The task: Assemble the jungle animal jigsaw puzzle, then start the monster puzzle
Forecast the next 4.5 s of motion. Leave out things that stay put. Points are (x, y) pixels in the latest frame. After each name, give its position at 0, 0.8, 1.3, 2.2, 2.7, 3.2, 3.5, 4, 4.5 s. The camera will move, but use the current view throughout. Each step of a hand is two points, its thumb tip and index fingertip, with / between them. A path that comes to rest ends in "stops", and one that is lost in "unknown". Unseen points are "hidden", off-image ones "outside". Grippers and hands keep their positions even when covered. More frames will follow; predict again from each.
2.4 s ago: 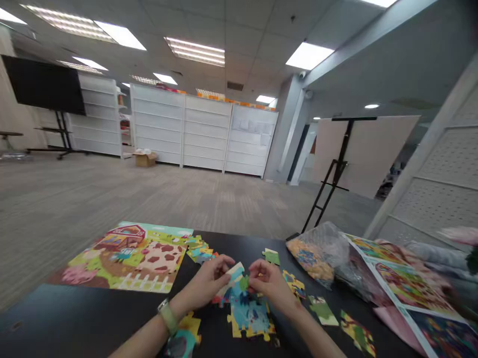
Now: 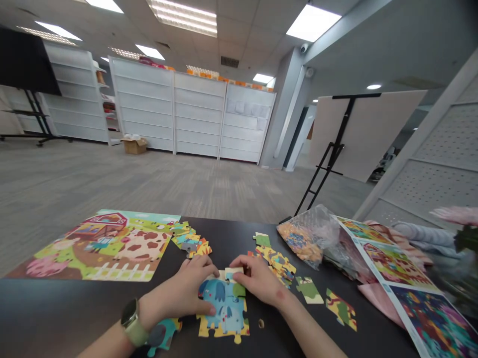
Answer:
blue elephant puzzle section: (224, 308) (223, 307) (223, 307) (225, 302) (237, 298) (238, 293) stops
sky and cloud edge piece: (234, 274) (233, 279) (232, 278) (233, 275) (243, 274) stops
orange lion body puzzle piece: hidden hidden hidden hidden hidden (298, 337) (300, 339) outside outside
yellow, teal and navy puzzle piece: hidden hidden hidden hidden hidden (325, 333) (336, 340) (356, 354) (334, 327)
green and cream puzzle piece: (308, 289) (308, 289) (308, 289) (299, 267) (319, 284) (311, 289) stops
left hand: (212, 315)/(220, 282) (210, 274)/(220, 267) (206, 329)/(220, 287) (205, 325)/(222, 286) (219, 313)/(230, 287) outside outside outside outside
right hand: (236, 277)/(230, 272) (271, 254)/(258, 253) (253, 270)/(250, 256) (305, 271)/(295, 263) (325, 285)/(323, 286) (334, 341)/(321, 335) (314, 356)/(310, 337) outside (339, 345)/(334, 312)

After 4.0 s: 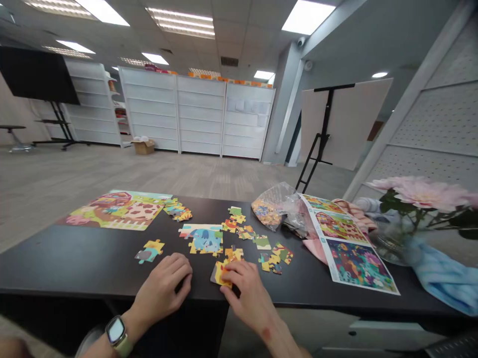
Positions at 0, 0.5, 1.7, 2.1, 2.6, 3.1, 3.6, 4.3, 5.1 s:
orange lion body puzzle piece: (223, 274) (225, 275) (214, 265) (177, 259) stops
cream, green and teal puzzle piece: hidden hidden hidden hidden hidden hidden (176, 199) (166, 229) (173, 225)
left hand: (189, 275)/(192, 279) (202, 305)/(223, 272) (200, 272)/(202, 267) (172, 267)/(179, 252) (175, 215)/(180, 206) (159, 235)/(171, 220) (169, 222)/(175, 206) (145, 225)/(151, 213) (168, 216)/(173, 217)
right hand: (226, 288)/(222, 286) (272, 269)/(275, 252) (184, 217)/(185, 207) (196, 215)/(195, 210) (196, 211)/(199, 207) (177, 220)/(168, 211) (188, 199)/(184, 201) (204, 213)/(199, 204) (228, 204)/(228, 200)

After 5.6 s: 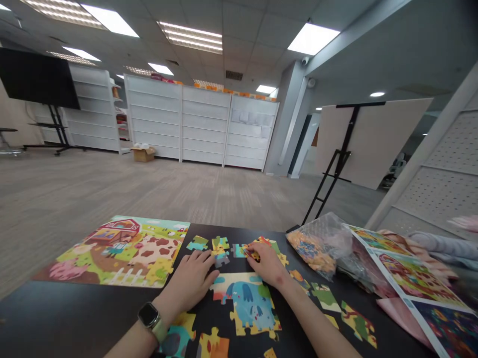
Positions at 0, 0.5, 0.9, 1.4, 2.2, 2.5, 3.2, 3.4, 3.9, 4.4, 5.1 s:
yellow and red mane puzzle piece: (254, 255) (264, 246) (249, 253) stops
left hand: (218, 269)/(219, 267) (191, 281)/(198, 267) (192, 283)/(199, 273) (194, 287)/(198, 276) (194, 282)/(200, 278) (194, 283)/(200, 278) (190, 282)/(198, 278) (205, 280)/(210, 276) (217, 322)/(223, 292) (217, 333)/(226, 292) outside/(232, 323)
right hand: (249, 258)/(245, 252) (291, 231)/(284, 227) (256, 257)/(251, 250) (271, 258)/(263, 244) (296, 286)/(294, 269) (329, 294)/(325, 286) (316, 301)/(298, 278) (303, 299)/(283, 277) (241, 309)/(227, 291) (233, 328)/(220, 306) (227, 334)/(223, 328)

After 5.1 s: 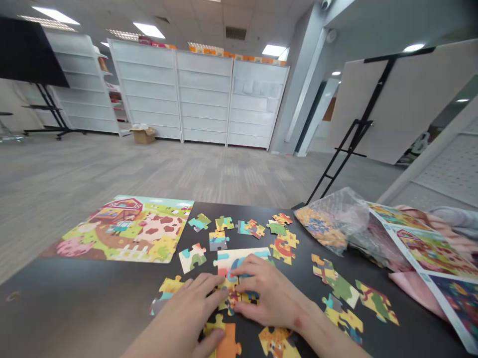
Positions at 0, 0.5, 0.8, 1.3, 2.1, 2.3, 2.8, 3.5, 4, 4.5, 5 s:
orange lion body puzzle piece: (226, 340) (226, 340) (226, 340) (226, 340) (229, 349) (230, 350) (231, 355) (209, 338) (204, 341) (215, 336) (274, 341)
spotted orange animal puzzle piece: (278, 342) (278, 342) (278, 342) (273, 354) (277, 353) (282, 335) outside (280, 355) (280, 355) outside outside
yellow, teal and navy puzzle piece: (343, 317) (343, 317) (343, 317) (343, 317) (343, 317) (343, 317) (343, 317) (327, 331) (329, 324) stops
left hand: (218, 334)/(239, 297) (224, 324)/(236, 303) (220, 312)/(231, 295) (223, 305)/(232, 287) outside outside outside/(229, 317) outside/(211, 325) outside/(208, 309) (199, 350)/(212, 317) (261, 331)/(248, 307)
right hand: (234, 307)/(231, 301) (238, 307)/(246, 304) (263, 277)/(250, 276) outside/(288, 357) outside/(280, 342) outside/(286, 324) outside/(283, 338) (348, 354)/(338, 331) outside/(296, 349) outside outside

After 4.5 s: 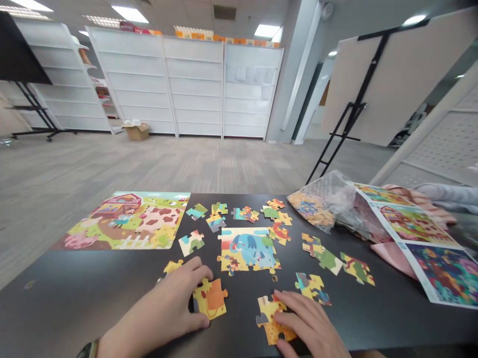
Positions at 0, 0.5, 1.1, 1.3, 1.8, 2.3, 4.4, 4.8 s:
orange lion body puzzle piece: (211, 298) (253, 295) (264, 311) (261, 312) (252, 282) (252, 283) (272, 300) (272, 299)
spotted orange animal puzzle piece: (274, 318) (260, 332) (247, 326) (243, 325) (233, 320) (226, 319) hidden hidden
left hand: (201, 313)/(211, 289) (252, 294)/(242, 278) (256, 326)/(258, 305) (256, 342)/(253, 309) (218, 328)/(234, 284) (215, 336)/(235, 297) unknown
right hand: (283, 334)/(274, 319) (271, 342)/(267, 326) (280, 310)/(273, 305) (264, 338)/(266, 314) (262, 300)/(250, 288) (266, 301)/(253, 293) (289, 316)/(279, 306) (275, 321)/(270, 319)

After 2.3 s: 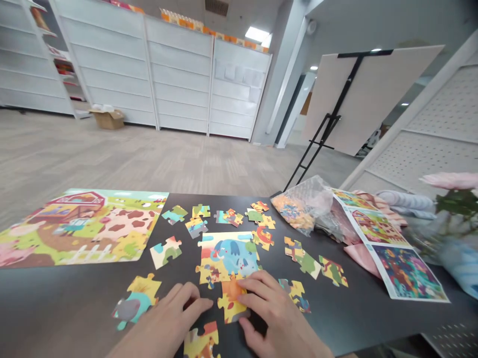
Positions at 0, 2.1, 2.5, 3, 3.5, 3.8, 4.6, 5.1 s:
orange lion body puzzle piece: (234, 299) (250, 317) (249, 314) (243, 317) (240, 338) (238, 349) (239, 357) outside
spotted orange animal puzzle piece: (202, 342) hidden hidden (60, 311) stops
red lion head puzzle piece: (263, 237) (263, 237) (263, 237) (266, 241) (269, 257) (238, 324) (247, 303) (234, 313)
right hand: (247, 316)/(234, 308) (272, 333)/(262, 322) (257, 341)/(252, 337) (270, 251)/(264, 244) (279, 260)/(279, 267) (262, 291)/(263, 302) (262, 299)/(248, 281) (247, 304)/(237, 295)

